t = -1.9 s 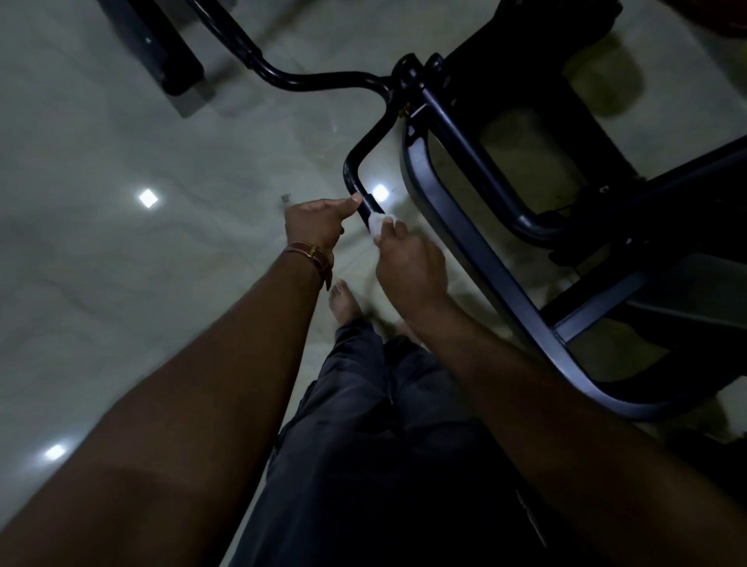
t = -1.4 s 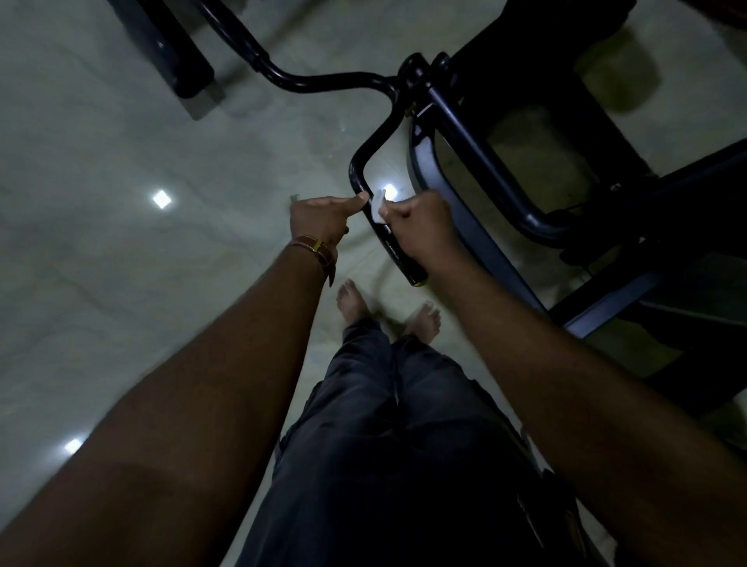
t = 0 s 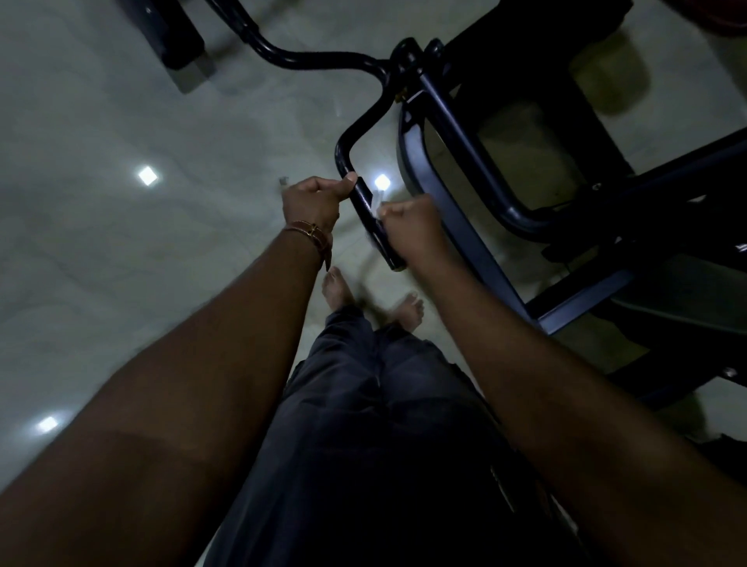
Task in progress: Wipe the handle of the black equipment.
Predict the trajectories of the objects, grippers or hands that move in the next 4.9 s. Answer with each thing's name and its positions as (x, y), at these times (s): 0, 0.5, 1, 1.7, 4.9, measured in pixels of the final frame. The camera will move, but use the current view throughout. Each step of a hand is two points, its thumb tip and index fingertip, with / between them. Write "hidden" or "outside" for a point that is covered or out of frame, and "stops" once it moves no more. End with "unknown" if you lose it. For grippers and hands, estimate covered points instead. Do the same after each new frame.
small white wipe: (377, 206) (370, 240) (372, 220) (383, 252) (385, 241)
left hand: (357, 177)/(346, 190) (360, 184)/(346, 194) (359, 185)/(355, 197) (368, 195)/(360, 199) (364, 198)/(363, 205)
right hand: (380, 216)/(379, 222) (386, 222)/(365, 226) (378, 237)/(384, 221) (391, 235)/(370, 243) (388, 247)/(388, 231)

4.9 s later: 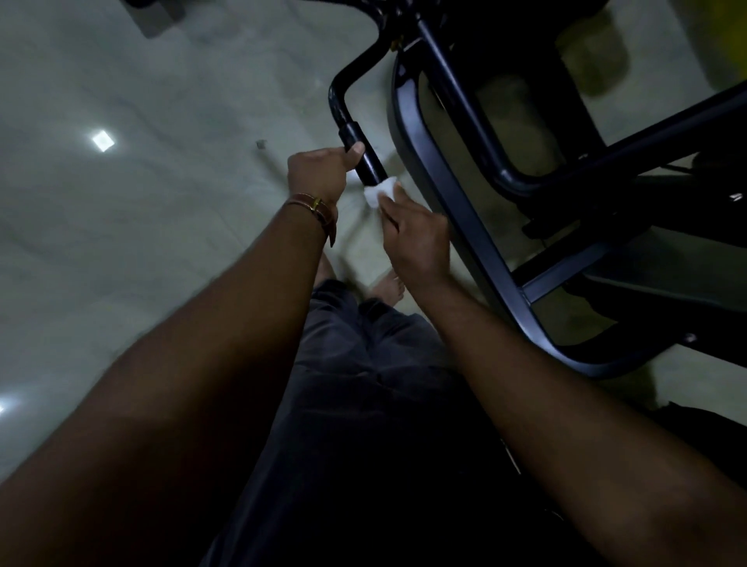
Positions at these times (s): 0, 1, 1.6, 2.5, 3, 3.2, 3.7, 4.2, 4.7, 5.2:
small white wipe: (381, 193) (392, 210) (362, 141) (382, 195) (379, 210) (388, 226) (392, 215) (339, 67) outside outside
left hand: (359, 145)/(358, 154) (356, 161)/(355, 162) (347, 129)/(348, 145) (348, 132)/(345, 143) (351, 140)/(343, 137) (351, 139)/(344, 136) (351, 139)/(344, 138) (260, 94)/(267, 91) outside outside
right hand: (383, 199)/(384, 182) (404, 222)/(400, 233) (367, 151)/(369, 152) (391, 204)/(389, 188) (386, 194)/(363, 200) (398, 210)/(385, 214) (388, 218)/(396, 217) (338, 63)/(335, 56) outside outside

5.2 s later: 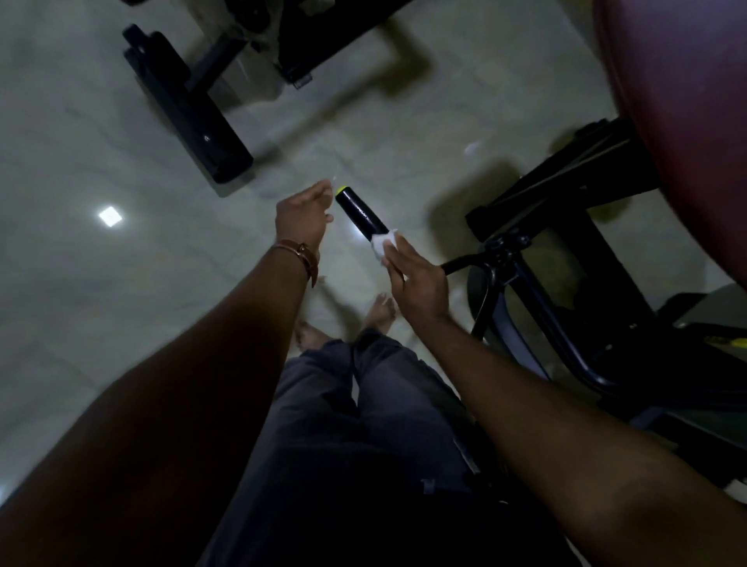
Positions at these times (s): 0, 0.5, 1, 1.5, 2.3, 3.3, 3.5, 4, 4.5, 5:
small white wipe: (384, 243) (377, 255) (372, 230) (366, 213) (369, 227) (334, 188) (339, 194) (352, 208) (356, 227) (380, 223)
left hand: (334, 194)/(335, 187) (326, 180)/(344, 189) (327, 182)/(346, 190) (325, 182)/(343, 189) (337, 254)/(341, 214) (400, 255)/(392, 250) (400, 258)/(392, 253) (386, 272)/(386, 260) (376, 268)/(369, 255) (374, 254)/(376, 243)
right hand: (389, 254)/(389, 237) (384, 227)/(366, 239) (378, 239)/(378, 235) (374, 223)/(378, 222) (383, 241)/(379, 223) (345, 186)/(343, 195) (367, 204)/(364, 212) (370, 223)/(365, 211) (361, 196)/(349, 211) (385, 227)/(379, 227)

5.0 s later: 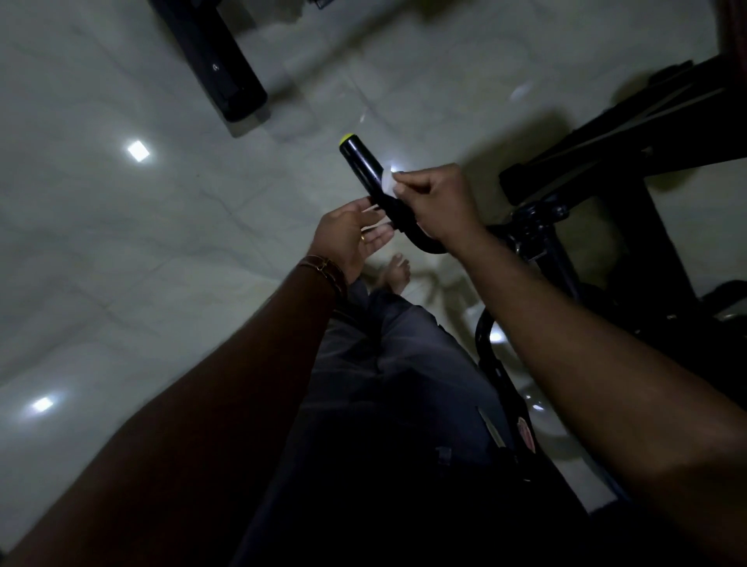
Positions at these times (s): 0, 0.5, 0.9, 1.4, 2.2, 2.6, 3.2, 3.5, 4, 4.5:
small white wipe: (389, 182) (383, 198) (347, 136) (389, 185) (365, 159) (370, 178) (361, 188) (395, 228) (396, 90) outside
left hand: (380, 218)/(385, 204) (368, 224)/(376, 202) (373, 215)/(379, 206) (385, 226)/(392, 223) (379, 218)/(385, 211) (372, 218)/(383, 213) (377, 228)/(389, 221) (371, 232)/(380, 236) (322, 100)/(339, 113) outside
right hand: (394, 187)/(388, 187) (396, 216)/(392, 197) (349, 141)/(354, 142) (393, 190)/(391, 187) (370, 160)/(366, 151) (391, 197)/(378, 174) (373, 154)/(361, 181) (403, 192)/(391, 219) (385, 89)/(371, 79) outside

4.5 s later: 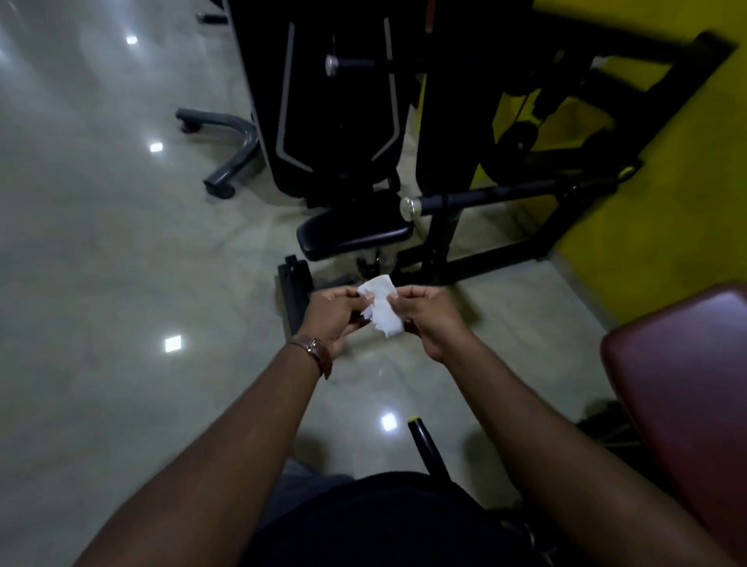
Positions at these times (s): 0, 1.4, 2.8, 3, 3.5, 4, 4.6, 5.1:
small white wipe: (382, 304) (401, 231) (436, 186) (431, 187) (455, 213) (442, 219) (448, 185) (432, 186)
left hand: (372, 300)/(372, 298) (398, 200)/(404, 196) (413, 198)/(419, 194) stops
right hand: (389, 299)/(386, 299) (409, 230)/(412, 225) (440, 190)/(437, 188) (435, 195)/(433, 189) (435, 216)/(444, 209) (431, 218)/(440, 210) (453, 185)/(452, 191) (433, 190)/(431, 196)

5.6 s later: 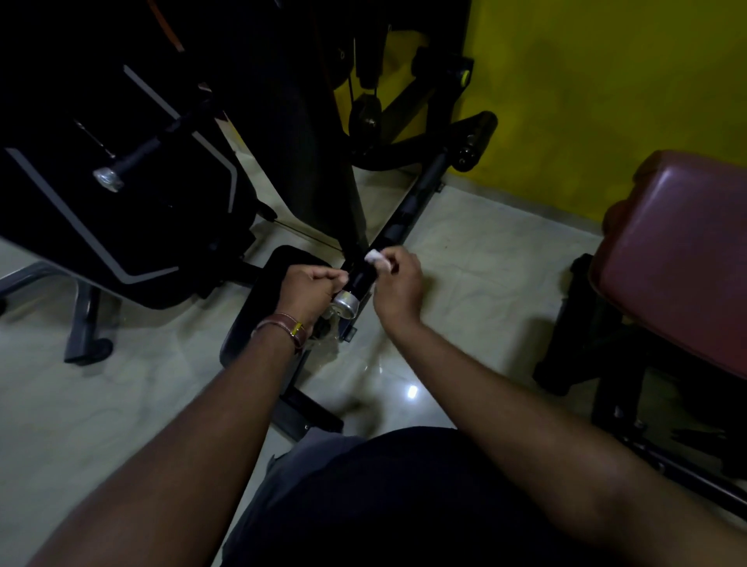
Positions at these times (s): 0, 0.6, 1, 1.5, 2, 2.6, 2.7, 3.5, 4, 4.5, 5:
small white wipe: (376, 258) (386, 244) (403, 244) (375, 236) (370, 241) (373, 237) (385, 221) (381, 228) (384, 219) (396, 209) (416, 202)
left hand: (345, 281)/(347, 274) (356, 279)/(351, 272) (354, 280)/(350, 272) (341, 283)/(349, 274) (348, 265)/(364, 260) (372, 248)/(372, 247) (372, 247)/(372, 247) (362, 256)/(371, 246) (350, 256)/(365, 246) (369, 247)/(376, 247) (395, 233)/(387, 256)
right hand: (377, 263)/(375, 263) (388, 249)/(388, 238) (398, 249)/(393, 240) (377, 240)/(375, 240) (377, 239)/(376, 237) (386, 252)/(380, 239) (393, 237)/(386, 225) (388, 227)/(391, 229) (389, 223)/(387, 219) (398, 214)/(399, 214) (415, 201)/(414, 205)

